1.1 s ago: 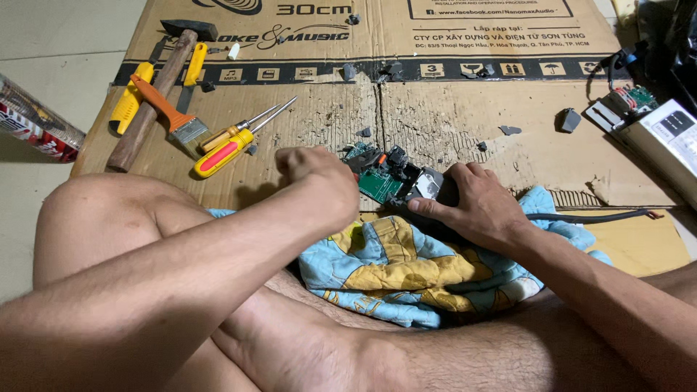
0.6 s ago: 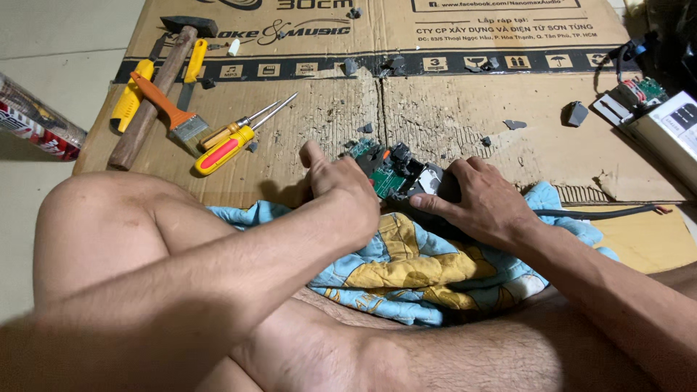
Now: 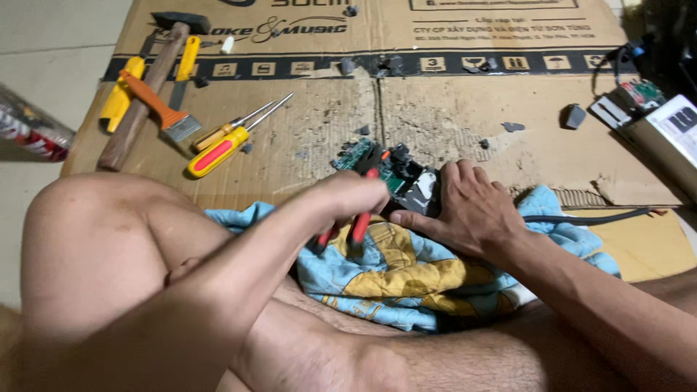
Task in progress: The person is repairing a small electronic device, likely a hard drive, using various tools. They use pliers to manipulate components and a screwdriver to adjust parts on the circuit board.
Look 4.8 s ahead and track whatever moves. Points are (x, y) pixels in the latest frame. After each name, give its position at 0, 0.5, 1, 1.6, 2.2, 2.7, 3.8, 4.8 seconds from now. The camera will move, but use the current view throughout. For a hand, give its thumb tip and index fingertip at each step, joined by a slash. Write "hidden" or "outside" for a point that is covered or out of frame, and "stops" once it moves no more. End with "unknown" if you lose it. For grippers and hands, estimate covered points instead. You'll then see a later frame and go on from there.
red and black pliers: (359, 191) (376, 199) (346, 193) (381, 191) (356, 197) (360, 197) (362, 161) (340, 184)
left hand: (374, 210)/(367, 211) (400, 179)/(393, 185) (363, 206)/(353, 198) (399, 211)/(375, 199) (384, 176)/(380, 185) (382, 166)/(385, 179) (348, 193)/(331, 171) (346, 214)/(313, 171)

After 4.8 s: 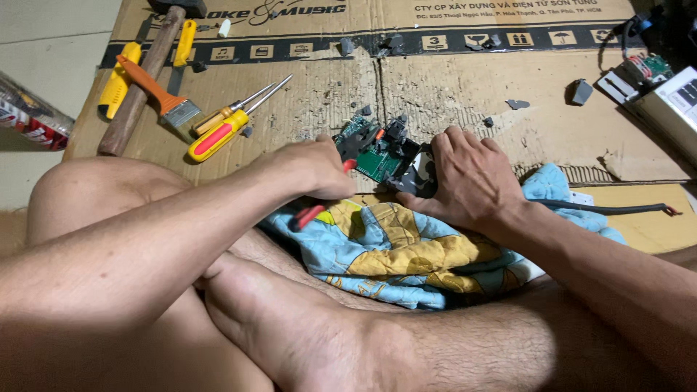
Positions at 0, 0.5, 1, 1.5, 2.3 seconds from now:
red and black pliers: (342, 163) (340, 174) (342, 169) (362, 165) (370, 174)
left hand: (349, 193)/(315, 152) (375, 149)/(368, 163) (374, 159)/(362, 166) (369, 136)/(376, 147) (379, 143)/(386, 155)

